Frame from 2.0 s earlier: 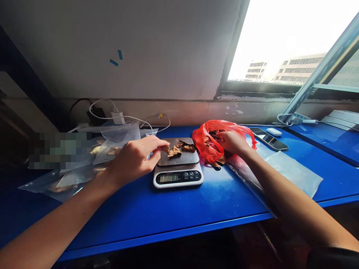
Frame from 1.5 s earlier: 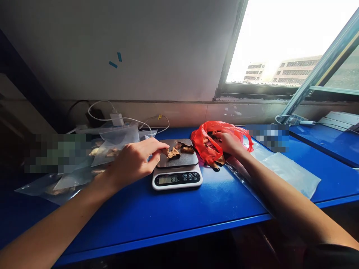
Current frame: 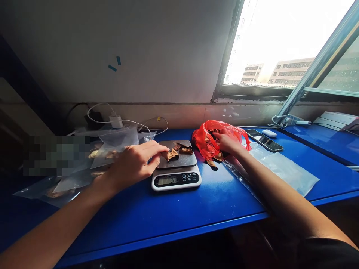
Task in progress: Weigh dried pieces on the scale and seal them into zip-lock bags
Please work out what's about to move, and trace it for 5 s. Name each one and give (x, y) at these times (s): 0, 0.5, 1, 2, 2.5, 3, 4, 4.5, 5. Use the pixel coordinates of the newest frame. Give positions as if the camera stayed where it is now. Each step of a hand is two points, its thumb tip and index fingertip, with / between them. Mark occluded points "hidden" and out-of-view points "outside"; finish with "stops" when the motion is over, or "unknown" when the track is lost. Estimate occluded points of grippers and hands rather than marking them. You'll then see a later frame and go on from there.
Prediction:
dark brown dried peel piece: hidden hidden hidden (178, 161) (184, 169) (187, 169) (188, 171) stops
left hand: (159, 154)/(168, 153) (160, 156)/(169, 153) (162, 156)/(169, 156) (171, 164)/(176, 164) (177, 171)/(181, 171) (181, 173)/(187, 174) stops
right hand: (214, 142)/(213, 137) (215, 141)/(210, 133) (213, 140)/(217, 139) (200, 146)/(190, 147) (201, 147)/(191, 147) (189, 165)/(186, 163) (228, 138)/(224, 136) unknown

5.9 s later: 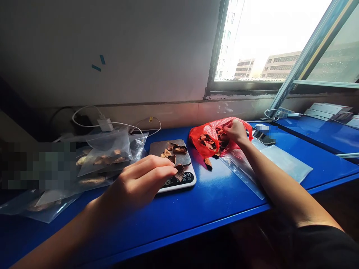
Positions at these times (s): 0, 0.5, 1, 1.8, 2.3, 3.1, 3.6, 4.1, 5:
dark brown dried peel piece: (179, 172) (176, 167) (176, 165) (176, 167) (170, 162) (166, 156) (175, 169) (169, 167) (169, 167)
curled brown dried peel piece: hidden hidden hidden hidden (216, 130) (200, 137) (182, 155) (179, 157) (179, 158)
left hand: (167, 175)/(176, 175) (166, 170)/(174, 170) (164, 169)/(172, 168) (164, 170)/(172, 171) (160, 165)/(169, 164) (159, 160)/(163, 159) (169, 172)/(174, 173) (156, 157)/(162, 157) (151, 153)/(163, 150)

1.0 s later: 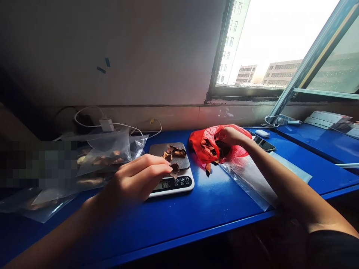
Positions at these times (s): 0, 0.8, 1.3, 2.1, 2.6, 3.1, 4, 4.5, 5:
dark brown dried peel piece: (175, 170) (175, 172) (169, 166) (165, 160) (173, 173) (168, 171) stops
curled brown dried peel piece: hidden hidden (217, 135) (200, 142) (181, 159) (178, 161) (178, 162) (178, 163) hidden
left hand: (162, 173)/(170, 173) (163, 174)/(171, 176) (159, 169)/(168, 168) (158, 164)/(163, 163) (167, 176)/(173, 177) (156, 160)/(162, 160) (151, 157)/(163, 153) (156, 162)/(164, 158) (157, 164)/(161, 165)
right hand: (219, 139)/(220, 142) (221, 139)/(217, 137) (219, 136)/(215, 134) (205, 145)/(198, 144) (187, 161)/(184, 165) (185, 162)/(179, 161) (189, 161)/(187, 163) (183, 167)/(178, 164) (176, 180)/(169, 172)

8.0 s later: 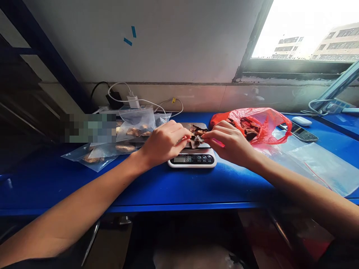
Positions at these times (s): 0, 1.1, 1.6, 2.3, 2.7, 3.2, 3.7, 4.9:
curled brown dried peel piece: (199, 139) (202, 138) (202, 138) (202, 138) (202, 138) (204, 137) (206, 137) (199, 147)
left hand: (187, 138)/(188, 140) (188, 143)/(189, 144) (192, 142)/(190, 137) (176, 128)/(177, 130) (178, 130)/(179, 132) (179, 131)/(180, 133) (189, 142)/(190, 142) (191, 150)/(194, 152)
right hand: (207, 141)/(204, 142) (233, 122)/(230, 121) (234, 122)/(228, 119) (244, 113)/(239, 113) (236, 118)/(235, 116) (197, 150)/(194, 147) (207, 139)/(206, 140) (210, 148)/(203, 148)

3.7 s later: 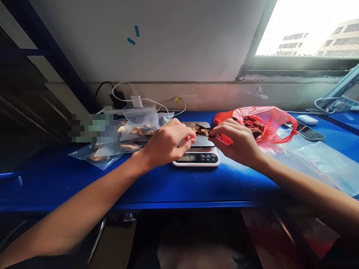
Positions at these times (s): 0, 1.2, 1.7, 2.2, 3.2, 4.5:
curled brown dried peel piece: (210, 135) (203, 145) (211, 132) hidden hidden hidden
small orange-brown peel strip: (234, 150) (234, 150) (234, 150) (234, 150) (220, 137) (208, 133)
left hand: (193, 140)/(194, 140) (195, 148)/(199, 151) (199, 145)/(199, 141) (194, 141)/(196, 141) (187, 135)/(188, 134) (189, 139)/(191, 138)
right hand: (211, 137)/(210, 139) (214, 146)/(207, 146) (218, 135)/(217, 138) (243, 134)/(253, 138) (223, 136)/(223, 140) (215, 139)/(213, 139)

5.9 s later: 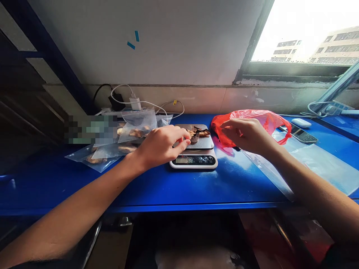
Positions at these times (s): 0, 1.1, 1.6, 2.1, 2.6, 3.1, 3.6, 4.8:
left hand: (187, 142)/(188, 141) (187, 142)/(187, 141) (189, 147)/(190, 145) (187, 144)/(189, 143) (182, 134)/(183, 136) (185, 136)/(185, 137) stops
right hand: (226, 130)/(223, 133) (207, 144)/(197, 144) (248, 132)/(250, 133) (235, 141)/(239, 143) (236, 133)/(235, 134) (220, 134)/(212, 120) (220, 138)/(221, 143) (217, 129)/(219, 133)

